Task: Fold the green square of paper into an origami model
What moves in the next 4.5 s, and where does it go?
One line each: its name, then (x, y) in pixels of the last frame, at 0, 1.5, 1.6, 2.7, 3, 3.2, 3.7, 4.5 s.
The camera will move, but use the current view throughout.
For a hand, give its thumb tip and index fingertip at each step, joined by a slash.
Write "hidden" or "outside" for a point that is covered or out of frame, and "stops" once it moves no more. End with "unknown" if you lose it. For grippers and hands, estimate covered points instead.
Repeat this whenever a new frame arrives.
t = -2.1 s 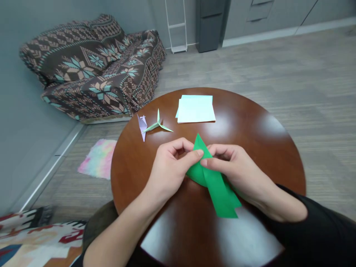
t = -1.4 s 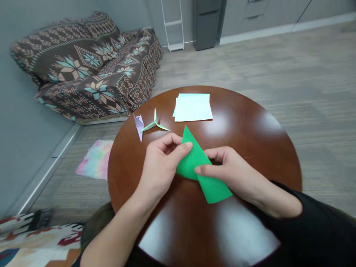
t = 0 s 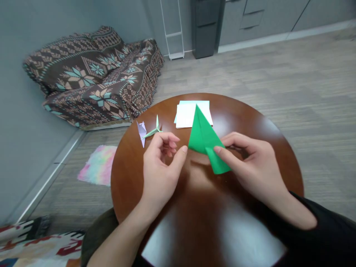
green origami paper: (206, 141) (209, 155) (207, 155) (201, 141) (206, 143) (203, 160) (204, 175) (193, 154)
left hand: (188, 148)/(182, 143) (191, 148)/(188, 146) (189, 146)/(184, 143) (188, 145)/(182, 138) (186, 144)/(182, 143) (188, 146)/(185, 147) (187, 141)/(198, 147) (182, 139)/(188, 132)
right hand: (215, 149)/(217, 157) (222, 143)/(232, 137) (226, 140)/(234, 136) (226, 144)/(228, 135) (234, 139)/(236, 140) (230, 155)/(232, 159) (213, 161)/(217, 170) (191, 176)/(189, 156)

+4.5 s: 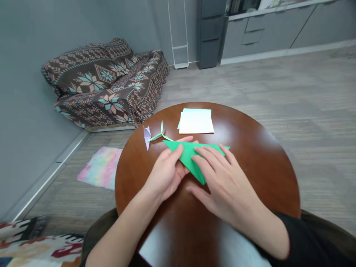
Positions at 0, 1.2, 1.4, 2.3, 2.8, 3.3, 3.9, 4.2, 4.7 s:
green origami paper: (196, 158) (198, 158) (199, 160) (204, 165) (202, 164) (202, 160) (204, 166) (207, 171) (208, 175)
left hand: (186, 143)/(191, 138) (194, 147)/(195, 140) (188, 144)/(198, 142) (194, 150)/(202, 143) (195, 152)/(197, 137) (194, 150)/(192, 142) (200, 153)/(195, 152) (207, 164)/(202, 158) (201, 155)/(200, 156)
right hand: (193, 178)/(192, 159) (207, 173)/(200, 165) (208, 172)/(202, 167) (210, 162)/(208, 168) (205, 170)/(195, 157) (214, 159)/(221, 172) (217, 161)/(224, 166) (216, 167)/(217, 163) (215, 172)/(219, 183)

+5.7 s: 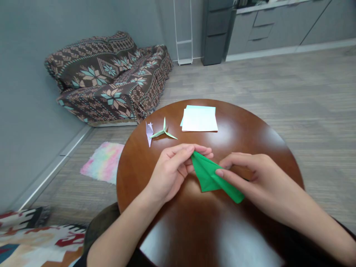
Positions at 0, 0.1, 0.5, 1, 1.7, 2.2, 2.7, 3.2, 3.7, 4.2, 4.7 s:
green origami paper: (211, 176) (210, 178) (212, 176) (212, 182) (213, 186) (217, 190) (216, 189) (214, 187) (218, 190) (214, 199) (211, 187)
left hand: (195, 147)/(206, 151) (195, 146)/(206, 150) (207, 156)/(204, 158) (208, 155)/(198, 164) (194, 144)/(192, 150) (214, 165)/(208, 168) (211, 162)/(200, 167) (196, 146)/(194, 152) (210, 161)/(204, 165) (215, 169)/(204, 170) (210, 164)/(203, 162)
right hand: (217, 172)/(217, 182) (215, 173)/(217, 183) (218, 171)/(220, 184) (213, 172)/(217, 186) (212, 176)/(219, 189) (212, 177)/(216, 185) (209, 176)/(215, 184) (211, 176)/(215, 185) (210, 173)/(212, 180) (204, 177)/(209, 179) (205, 181)/(211, 181)

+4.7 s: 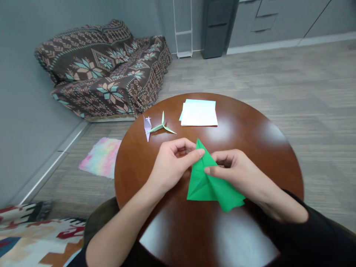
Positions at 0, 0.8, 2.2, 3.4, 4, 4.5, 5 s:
green origami paper: (210, 181) (206, 173) (202, 171) (204, 170) (203, 171) (210, 168) (209, 171)
left hand: (209, 158)/(202, 156) (212, 160)/(205, 157) (203, 152)/(193, 156) (206, 154)/(198, 155) (204, 149)/(196, 152) (210, 160)/(203, 162) (209, 158)/(206, 151)
right hand: (204, 175)/(210, 176) (202, 170)/(207, 171) (202, 175)/(210, 179) (205, 173)/(210, 176) (204, 175)/(210, 177) (214, 155)/(216, 164) (216, 162)/(216, 166)

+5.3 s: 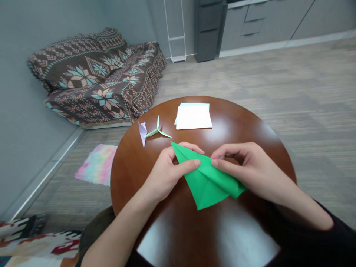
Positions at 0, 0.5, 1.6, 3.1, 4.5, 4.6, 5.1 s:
green origami paper: (205, 177) (206, 180) (201, 177) (201, 182) (193, 165) (193, 162) (201, 155)
left hand: (204, 162)/(203, 155) (207, 166)/(204, 159) (204, 161)/(194, 156) (203, 155)/(195, 165) (192, 149)/(185, 145) (189, 146)/(182, 141) (198, 153)/(195, 136)
right hand: (210, 164)/(212, 169) (207, 170)/(213, 175) (201, 172)/(205, 174) (194, 177)/(204, 179) (201, 169)/(203, 156) (203, 167)/(211, 161) (211, 156)/(219, 160)

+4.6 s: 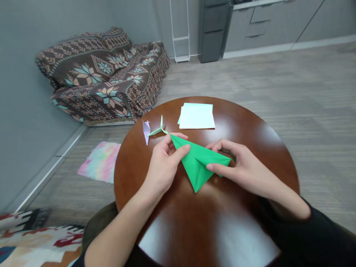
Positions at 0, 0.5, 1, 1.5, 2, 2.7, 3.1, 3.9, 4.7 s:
green origami paper: (197, 161) (205, 154) (199, 156) (195, 151) (200, 145) (201, 147) (213, 170) (211, 165) (206, 167)
left hand: (193, 145)/(186, 140) (203, 152)/(199, 135) (193, 153)/(197, 145) (195, 149)/(195, 143) (187, 138)/(160, 115) (205, 158)/(185, 135) (213, 185)/(211, 176) (209, 165)/(203, 168) (199, 166)/(200, 172)
right hand: (207, 166)/(214, 161) (214, 155)/(222, 159) (214, 166)/(202, 161) (227, 157)/(219, 155) (225, 148)/(224, 143) (229, 156)/(224, 152) (234, 171)/(225, 171) (225, 157)/(231, 158) (224, 158)/(230, 161)

